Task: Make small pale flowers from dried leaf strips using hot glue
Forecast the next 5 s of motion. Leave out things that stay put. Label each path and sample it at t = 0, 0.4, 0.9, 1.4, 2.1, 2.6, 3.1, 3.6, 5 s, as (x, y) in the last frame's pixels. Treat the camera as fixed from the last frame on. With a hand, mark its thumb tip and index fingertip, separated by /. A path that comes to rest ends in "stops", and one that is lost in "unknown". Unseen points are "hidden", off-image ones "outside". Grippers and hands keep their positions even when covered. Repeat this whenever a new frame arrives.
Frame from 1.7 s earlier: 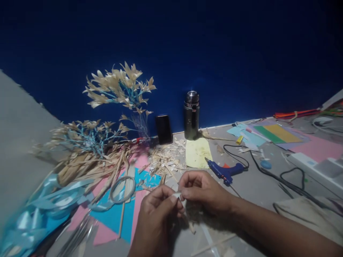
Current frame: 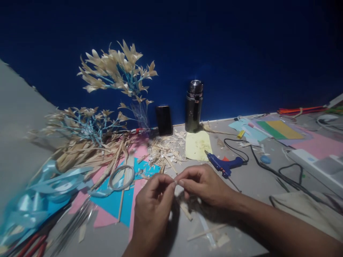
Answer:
small white strip: (177, 185) (179, 189) (181, 192) (180, 194) (182, 195) (182, 195) (182, 194) (184, 184) (186, 183)
left hand: (175, 183)/(174, 186) (177, 185)/(177, 192) (177, 187)/(178, 193) (176, 187)/(177, 193) (179, 188)/(180, 194) (177, 189)/(179, 194) (178, 189)/(180, 195) (182, 179)/(182, 184) (183, 178)/(186, 183)
right hand: (178, 184)/(175, 189) (180, 187)/(178, 193) (187, 189)/(180, 195) (183, 189)/(178, 195) (185, 189)/(180, 197) (184, 190)/(181, 197) (185, 192)/(182, 199) (185, 181)/(185, 189) (188, 180)/(185, 186)

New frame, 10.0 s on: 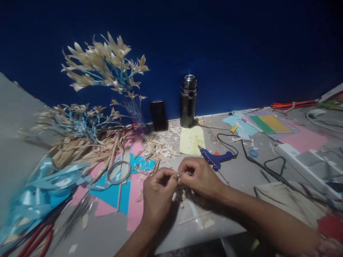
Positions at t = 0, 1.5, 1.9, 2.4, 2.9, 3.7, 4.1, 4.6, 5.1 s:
small white strip: (178, 177) (173, 171) (170, 177) hidden hidden (173, 192) (174, 191) (171, 192) (174, 193)
left hand: (175, 176)/(178, 180) (168, 173)/(168, 176) (167, 174)/(164, 181) (165, 179)/(164, 186) (167, 183)/(170, 190) (172, 189)/(171, 193) (171, 190)/(172, 192) (169, 189)/(170, 191) (171, 192)/(169, 193)
right hand: (182, 176)/(182, 181) (179, 172)/(177, 174) (178, 178)/(174, 181) (173, 175)/(174, 181) (176, 184)/(174, 187) (174, 193)/(173, 196) (175, 193)/(175, 194) (173, 193)/(174, 196) (177, 192)/(176, 193)

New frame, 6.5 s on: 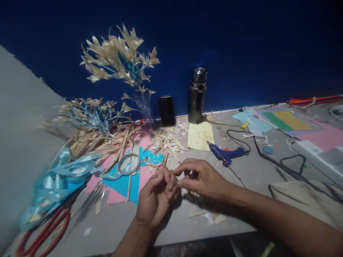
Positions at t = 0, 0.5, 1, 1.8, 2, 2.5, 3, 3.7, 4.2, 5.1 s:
small pale leaf flower: hidden hidden hidden hidden hidden hidden (151, 185) (149, 178) (175, 180) (174, 173)
thin wire stem: hidden hidden hidden hidden hidden (182, 165) (181, 166) (178, 170) hidden hidden
left hand: (165, 172)/(166, 184) (166, 174)/(168, 186) (167, 176)/(171, 189) (170, 176)/(174, 188) (173, 177)/(174, 186) (160, 178)/(162, 177) (142, 182)/(144, 181) (155, 181)/(148, 183) (177, 182)/(166, 180) (174, 176)/(171, 179)
right hand: (179, 184)/(171, 179) (178, 189)/(179, 182) (179, 193)/(179, 186) (183, 190)/(180, 183) (187, 189)/(180, 184) (188, 184)/(182, 184) (188, 174)/(184, 173) (184, 176)/(180, 174) (182, 180)/(179, 174) (177, 183)/(179, 179)

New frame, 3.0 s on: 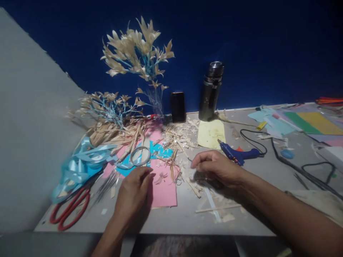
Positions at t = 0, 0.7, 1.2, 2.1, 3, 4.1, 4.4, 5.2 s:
small pale leaf flower: (161, 177) (160, 170) (185, 174) (185, 167) (195, 156) (194, 164) (197, 160) (181, 168)
left hand: (152, 173)/(154, 172) (166, 173)/(159, 175) (187, 176)/(176, 173) (184, 170)/(181, 173) (191, 171)/(194, 152) (193, 162)/(186, 163) (191, 161)/(186, 162) (183, 167)/(177, 161)
right hand: (198, 170)/(194, 168) (194, 171)/(190, 169) (192, 175)/(189, 169) (187, 176)/(189, 174) (193, 163)/(193, 157) (189, 166)/(193, 168) (191, 167)/(194, 171) (188, 187)/(190, 189)

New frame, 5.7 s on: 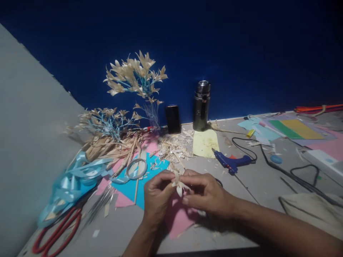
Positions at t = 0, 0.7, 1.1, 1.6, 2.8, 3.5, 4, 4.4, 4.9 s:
small pale leaf flower: (179, 184) (184, 194) (180, 185) (175, 186) (181, 180) (173, 176) (175, 174) (177, 177) (177, 178)
left hand: (178, 180)/(175, 181) (189, 195)/(182, 191) (183, 184)/(184, 183) (184, 186)/(184, 190) (182, 181)/(182, 185) (179, 177)/(179, 181) (179, 176)/(179, 178) (178, 180)/(176, 180) (183, 182)/(183, 183)
right hand: (182, 203)/(175, 197) (183, 218)/(170, 207) (184, 208)/(179, 203) (181, 189)/(181, 186) (183, 179)/(189, 182) (185, 175)/(189, 181) (184, 176)/(188, 186) (184, 177)/(190, 183) (185, 176)/(191, 183)

